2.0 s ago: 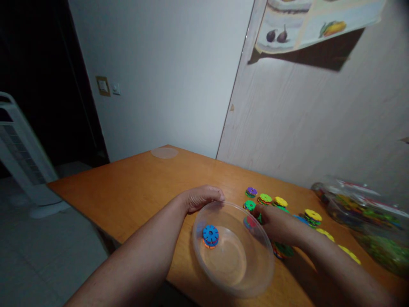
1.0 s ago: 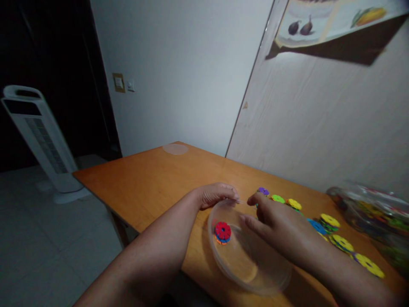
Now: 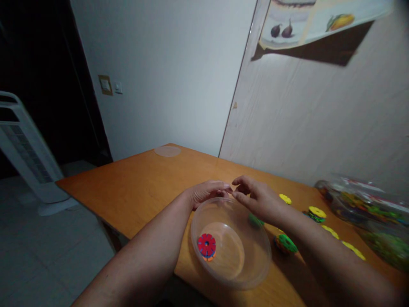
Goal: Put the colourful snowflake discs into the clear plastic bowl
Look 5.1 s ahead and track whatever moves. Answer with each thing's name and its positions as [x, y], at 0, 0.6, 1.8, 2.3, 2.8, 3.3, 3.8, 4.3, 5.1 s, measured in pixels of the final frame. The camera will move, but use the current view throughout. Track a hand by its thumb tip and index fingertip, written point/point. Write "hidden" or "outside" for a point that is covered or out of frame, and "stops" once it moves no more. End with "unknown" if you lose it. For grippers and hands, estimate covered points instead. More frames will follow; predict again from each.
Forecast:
clear plastic bowl: [231, 242] [226, 243] [231, 248] stops
green snowflake disc: [256, 220] [257, 219] [219, 234] [211, 237] [211, 237] [211, 237] hidden hidden hidden
green snowflake disc: hidden hidden hidden [258, 218] [258, 216] [251, 202] [211, 235] stops
green snowflake disc: hidden hidden hidden hidden hidden hidden hidden [255, 219] [259, 203]
left hand: [229, 187]/[233, 194] [225, 198]/[224, 196] [229, 205]/[228, 199] [225, 207]/[229, 202] [230, 203]/[228, 200] [231, 204]/[229, 200] [230, 204]/[229, 200] [230, 199]/[227, 199] [231, 199]/[227, 199]
right hand: [237, 194]/[234, 188] [263, 227]/[261, 218] [231, 242]/[225, 233] [252, 201]/[248, 197] [259, 227]/[258, 222] [254, 214]/[251, 205] [227, 238]/[221, 231] [269, 211]/[262, 205] [262, 210]/[261, 205]

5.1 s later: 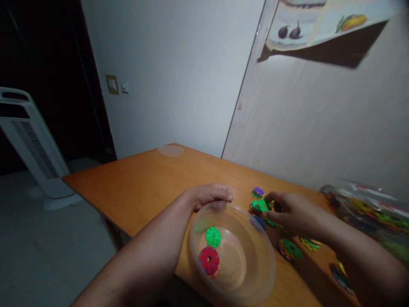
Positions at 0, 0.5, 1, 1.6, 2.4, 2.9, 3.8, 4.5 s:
clear plastic bowl: [233, 252] [234, 251] [232, 252] [231, 252] [232, 251] [235, 250] [228, 226] [236, 218]
green snowflake disc: [262, 206] [219, 230] [213, 236] [213, 236] [213, 236] [213, 236] hidden hidden
blue snowflake disc: [258, 223] [258, 223] [258, 223] [257, 221] [265, 206] [226, 225] [223, 217] [223, 217]
left hand: [234, 201]/[230, 201] [234, 201]/[231, 202] [234, 200]/[230, 202] [233, 200]/[229, 202] [234, 201]/[231, 202] [226, 182]/[225, 186] [204, 162]/[218, 173] [194, 168]/[203, 175]
right hand: [265, 214]/[264, 208] [227, 243]/[223, 229] [268, 207]/[266, 204] [256, 228]/[258, 225] [263, 213]/[265, 207] [231, 235]/[229, 227] [237, 260]/[242, 268] [285, 209]/[283, 215]

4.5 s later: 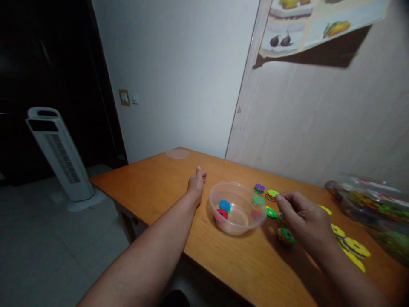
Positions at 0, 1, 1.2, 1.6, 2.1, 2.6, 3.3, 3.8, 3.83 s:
left hand: [199, 167]/[208, 173] [221, 217]/[208, 185] [223, 221]/[209, 186] [216, 208]/[210, 186] [212, 202]/[204, 182] [220, 220]/[205, 182] [224, 229]/[208, 183] stops
right hand: [279, 198]/[278, 205] [284, 231]/[289, 228] [282, 235]/[286, 230] [268, 214]/[259, 199] [254, 236]/[245, 231] [269, 218]/[268, 215] [257, 221]/[265, 223] [258, 219]/[259, 218] [258, 219]/[260, 218]

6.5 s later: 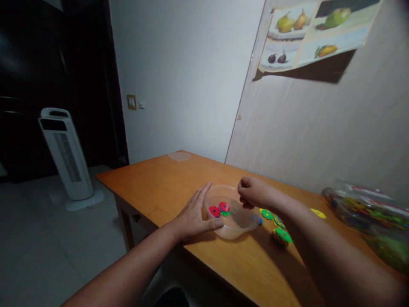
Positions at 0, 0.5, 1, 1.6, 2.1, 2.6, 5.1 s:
blue snowflake disc: [258, 220] [257, 218] [244, 210] [229, 200] [223, 207] stops
green snowflake disc: [284, 235] [284, 235] [284, 235] [284, 235] [284, 235] [284, 235] [242, 200]
left hand: [222, 226]/[209, 184] [221, 224]/[209, 183] [222, 225]/[210, 184] [222, 226]/[210, 184] [220, 220]/[209, 184] [206, 170]/[218, 188] [205, 175]/[200, 184]
right hand: [240, 192]/[238, 195] [264, 224]/[263, 222] [260, 212]/[263, 216] [230, 197]/[232, 198] [232, 189]/[232, 195] [274, 194]/[272, 199] [240, 206]/[240, 199]

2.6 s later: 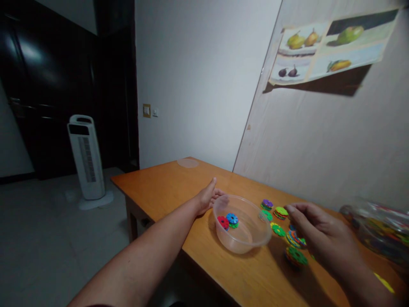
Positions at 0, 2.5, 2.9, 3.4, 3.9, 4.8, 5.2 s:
green snowflake disc: [297, 255] [251, 212] [232, 217] [232, 217] [232, 217] hidden hidden
yellow snowflake disc: hidden [289, 251] [289, 251] [289, 251] [293, 252] [237, 217] [237, 217]
left hand: [215, 178]/[227, 197] [213, 183]/[208, 192] stops
right hand: [287, 208]/[285, 213] [250, 219]/[249, 211] [239, 215]/[239, 206] [291, 252]/[299, 255] [293, 256]/[302, 259] [236, 212]/[241, 212] [246, 246]/[252, 254]

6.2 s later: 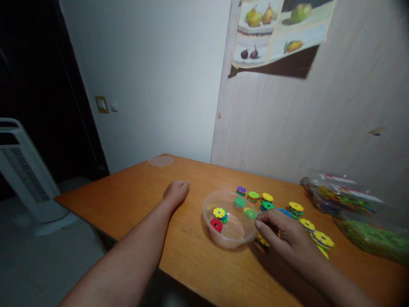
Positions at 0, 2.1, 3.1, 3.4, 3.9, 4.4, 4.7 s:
yellow snowflake disc: [263, 240] [263, 240] [263, 240] [263, 237] [256, 204] [216, 209] [218, 209]
right hand: [259, 225]/[258, 232] [224, 220]/[219, 211] [267, 243]/[269, 241] [268, 245]/[268, 242] [257, 211]/[258, 205] [222, 214]/[222, 202] [256, 207]/[258, 213]

